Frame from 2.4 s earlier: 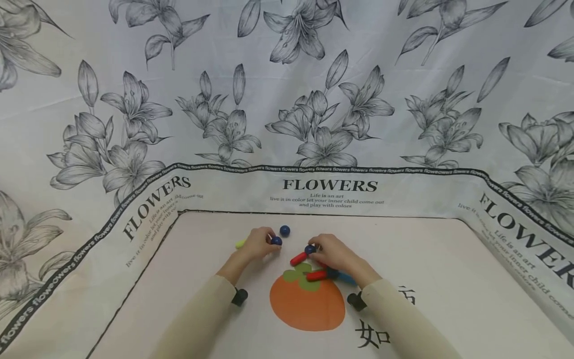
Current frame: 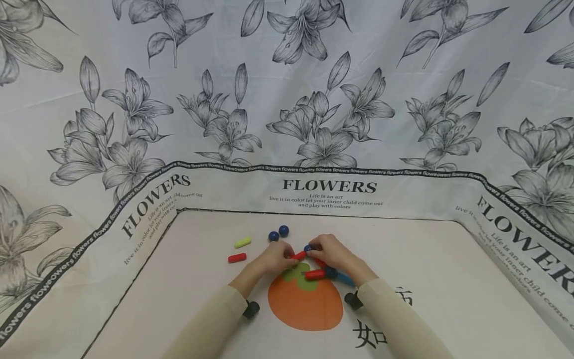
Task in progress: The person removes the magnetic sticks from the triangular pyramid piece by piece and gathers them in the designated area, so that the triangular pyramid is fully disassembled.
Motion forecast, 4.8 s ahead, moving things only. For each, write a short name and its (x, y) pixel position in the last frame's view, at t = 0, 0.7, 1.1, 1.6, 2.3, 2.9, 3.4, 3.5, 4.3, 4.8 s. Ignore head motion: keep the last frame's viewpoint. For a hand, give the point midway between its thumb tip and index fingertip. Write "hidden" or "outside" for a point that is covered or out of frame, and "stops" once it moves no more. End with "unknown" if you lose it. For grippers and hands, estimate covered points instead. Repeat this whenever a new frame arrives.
red magnetic stick: (299, 256) (298, 258) (286, 260) (262, 266) (253, 266) stops
dark blue magnetic ball: (309, 249) (307, 250) (307, 251) (308, 251) (309, 251) (307, 252) (301, 260) stops
red magnetic stick: (315, 274) (315, 274) (315, 274) (315, 274) (315, 274) (315, 278) (319, 284) stops
left hand: (306, 261) (304, 262) (294, 263) (270, 267) (262, 272) (293, 267) (313, 263) stops
right hand: (315, 251) (315, 252) (315, 251) (314, 249) (319, 250) (323, 264) (322, 271) stops

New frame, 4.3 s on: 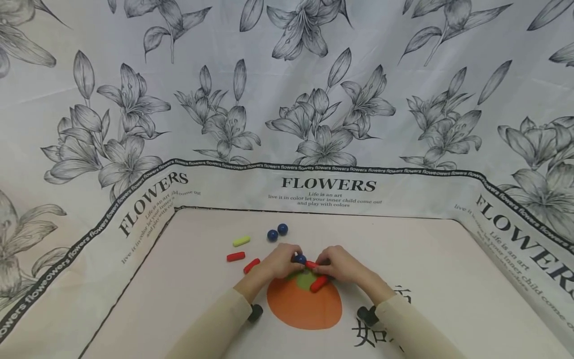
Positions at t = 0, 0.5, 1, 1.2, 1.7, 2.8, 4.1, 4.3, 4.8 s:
dark blue magnetic ball: (300, 259) (298, 256) (300, 243) stops
red magnetic stick: (312, 265) (313, 267) (313, 267) (313, 267) (313, 267) (315, 268) (314, 269) (309, 271) (266, 283)
left hand: (312, 262) (310, 259) (312, 244) (313, 236) (311, 233) (319, 269) (321, 273) (316, 275) (275, 285)
right hand: (322, 270) (323, 271) (323, 271) (324, 272) (322, 270) (336, 270) stops

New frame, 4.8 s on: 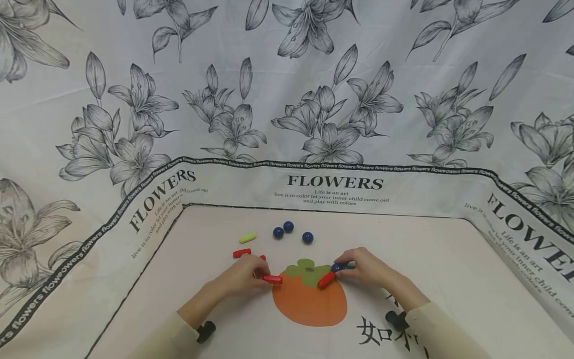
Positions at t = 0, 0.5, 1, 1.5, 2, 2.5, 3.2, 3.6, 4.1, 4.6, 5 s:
red magnetic stick: (272, 279) (239, 276) (233, 274) stops
red magnetic stick: (326, 280) (326, 280) (326, 279) (324, 278) (322, 277) (323, 276) (325, 275) (325, 279) (308, 272) (275, 275) (270, 276)
left hand: (281, 281) (246, 278) (241, 276) (253, 268) (305, 282) (331, 278) (334, 278) (333, 280) (318, 277) (285, 278) (279, 281)

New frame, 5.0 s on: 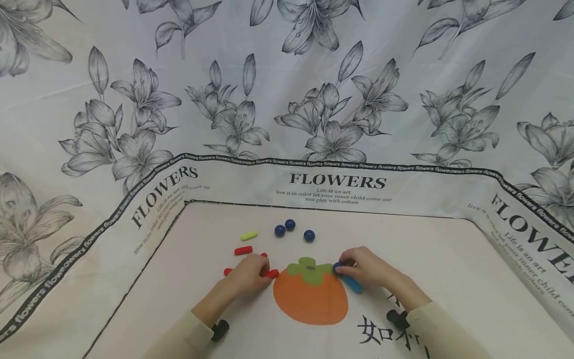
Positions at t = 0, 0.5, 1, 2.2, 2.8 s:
light blue magnetic stick: (352, 284) (338, 284) (332, 283) (324, 273) (306, 276)
left hand: (280, 279) (278, 276) (296, 278) (331, 277) (314, 281)

